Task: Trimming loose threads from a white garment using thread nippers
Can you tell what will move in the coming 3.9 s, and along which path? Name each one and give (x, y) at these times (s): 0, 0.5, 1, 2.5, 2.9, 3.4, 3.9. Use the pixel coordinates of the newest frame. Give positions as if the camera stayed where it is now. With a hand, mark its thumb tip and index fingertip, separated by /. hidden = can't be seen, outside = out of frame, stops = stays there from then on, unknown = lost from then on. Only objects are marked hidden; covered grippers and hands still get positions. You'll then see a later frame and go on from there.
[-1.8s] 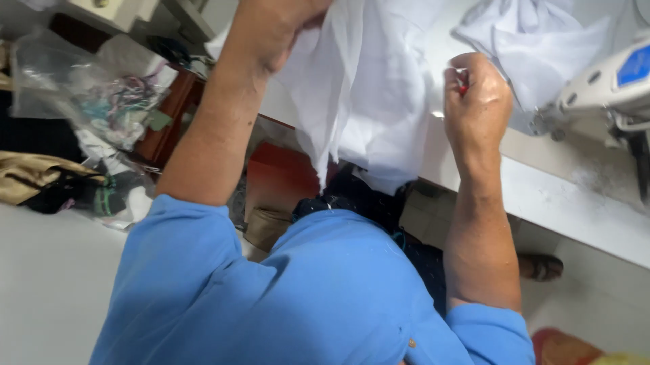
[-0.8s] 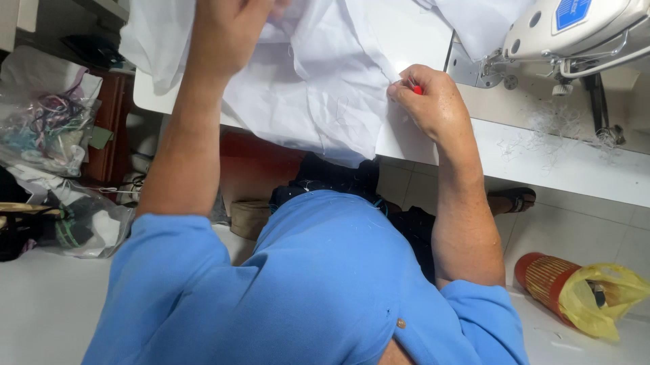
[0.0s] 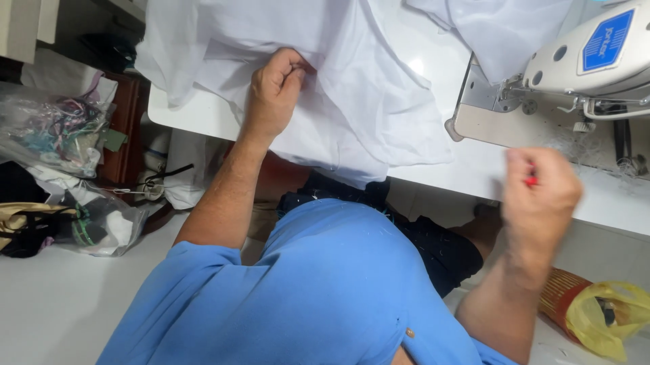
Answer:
white garment: (320, 81) (338, 96) (337, 97) (393, 96) (357, 76) (374, 87) (389, 82)
red thread nippers: (531, 179) (399, 172) (378, 188) (511, 89) (480, 119) (499, 135) (509, 123)
left hand: (299, 72)/(309, 71) (293, 77)/(309, 78) (291, 80)/(307, 79) outside/(404, 14) (355, 111)/(348, 122) (336, 100)/(341, 106) (417, 38)/(412, 45)
right hand: (516, 149)/(513, 160) (394, 159)/(406, 157) (376, 179)/(376, 165) (467, 84)/(469, 96) (458, 92)/(462, 102) (485, 102)/(489, 113) (479, 104)/(500, 84)

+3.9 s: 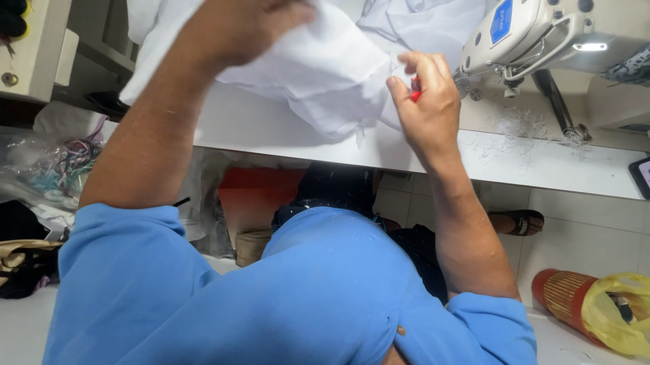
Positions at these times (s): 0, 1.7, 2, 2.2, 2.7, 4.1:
white garment: (305, 66) (297, 63) (313, 66) (338, 73) (319, 86) (311, 82)
red thread nippers: (415, 91) (484, 149) (509, 167) (509, 175) (379, 122) hidden
right hand: (388, 78)/(399, 59) (478, 140)/(480, 142) (498, 155)/(502, 147) (493, 155)/(505, 133) (343, 127)/(384, 59) (405, 117)/(423, 81)

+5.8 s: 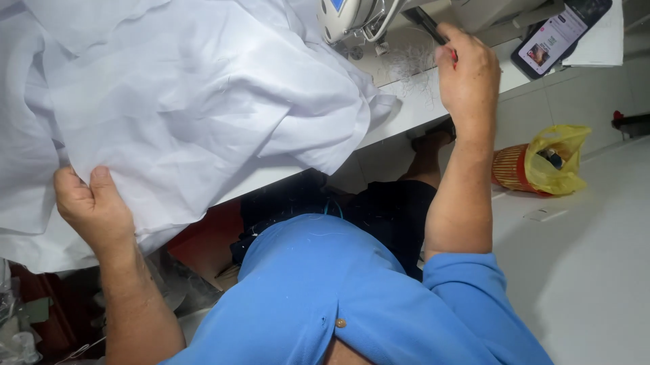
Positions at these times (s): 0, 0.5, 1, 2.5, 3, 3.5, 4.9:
white garment: (178, 112) (185, 101) (175, 116) (183, 126) (164, 125) (187, 107) (135, 104)
red thread nippers: (453, 56) hidden hidden (360, 112) (340, 134) (366, 118) (230, 117)
right hand: (441, 49)/(443, 25) (453, 41)/(439, 34) (421, 67)/(426, 79) (354, 100)/(331, 96) (301, 133)/(319, 99) (314, 121)/(309, 126) (210, 125)/(211, 128)

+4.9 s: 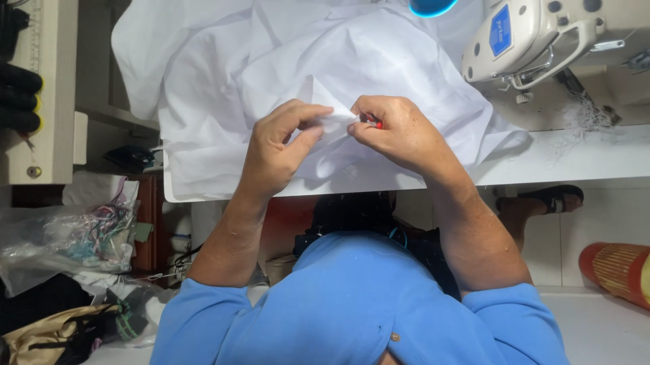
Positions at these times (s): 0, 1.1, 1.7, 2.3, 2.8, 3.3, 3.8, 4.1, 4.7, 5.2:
white garment: (310, 91) (313, 95) (316, 101) (316, 100) (318, 100) (318, 101) (317, 98) (319, 98) stops
red thread nippers: (376, 124) (399, 126) (384, 164) stops
left hand: (324, 131)/(331, 106) (337, 125)/(330, 117) (361, 134)/(349, 129) (363, 137)/(351, 130) (362, 136)/(349, 130) (362, 137)/(349, 130) (363, 138)/(350, 131) (364, 140)/(352, 133) (361, 143)/(351, 134) (359, 142)/(346, 127)
right hand: (356, 126)/(354, 129) (380, 128)/(382, 123) (372, 170)/(376, 146) (372, 168)/(378, 151) (373, 167)/(379, 151) (372, 167)/(377, 152) (374, 166)/(379, 150) (374, 165)/(377, 145) (371, 166)/(378, 141) (373, 168)/(378, 152)

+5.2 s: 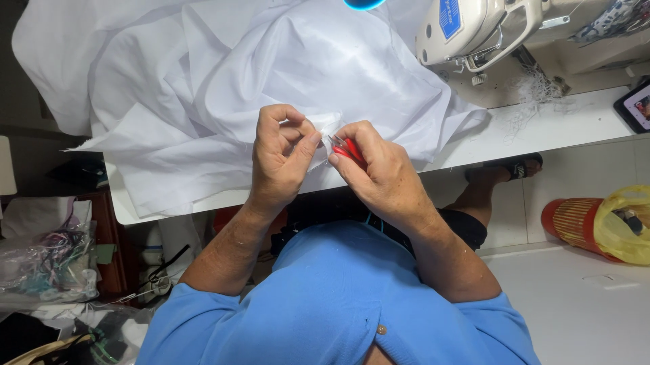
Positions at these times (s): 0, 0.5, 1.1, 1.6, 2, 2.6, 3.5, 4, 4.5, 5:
red thread nippers: (347, 151) (340, 150) (340, 150) (340, 152) (343, 171) (345, 168) (343, 133) (340, 132) (335, 151) (337, 151)
left hand: (316, 133)/(300, 119) (309, 134)/(293, 121) (310, 138)/(295, 122) (312, 139)/(297, 121) (313, 141)/(300, 125) (313, 142)/(302, 128) (312, 144)/(298, 131) (307, 132)/(304, 147) (309, 131)/(310, 154) (310, 133)/(310, 157)
right hand: (334, 158)/(337, 141) (328, 158)/(329, 140) (327, 155)/(328, 139) (330, 157)/(328, 138) (341, 145)/(325, 142) (343, 153)/(325, 154) (321, 136)/(324, 135) (322, 134)/(326, 128) (326, 160)/(325, 151) (329, 158)/(325, 150)

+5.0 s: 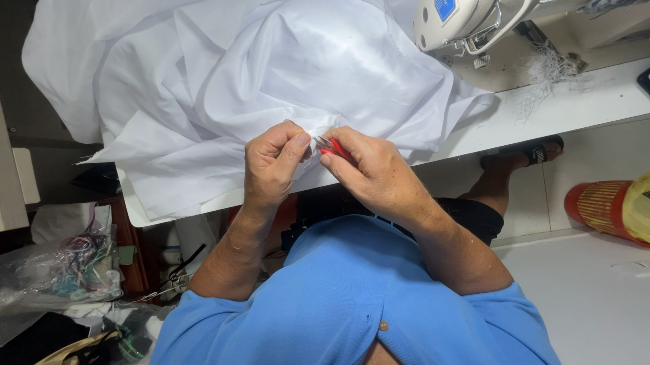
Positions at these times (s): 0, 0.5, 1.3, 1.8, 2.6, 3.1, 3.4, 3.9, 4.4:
red thread nippers: (334, 149) (330, 149) (326, 150) (326, 151) (328, 150) (331, 150) (331, 150) (323, 159) (339, 169)

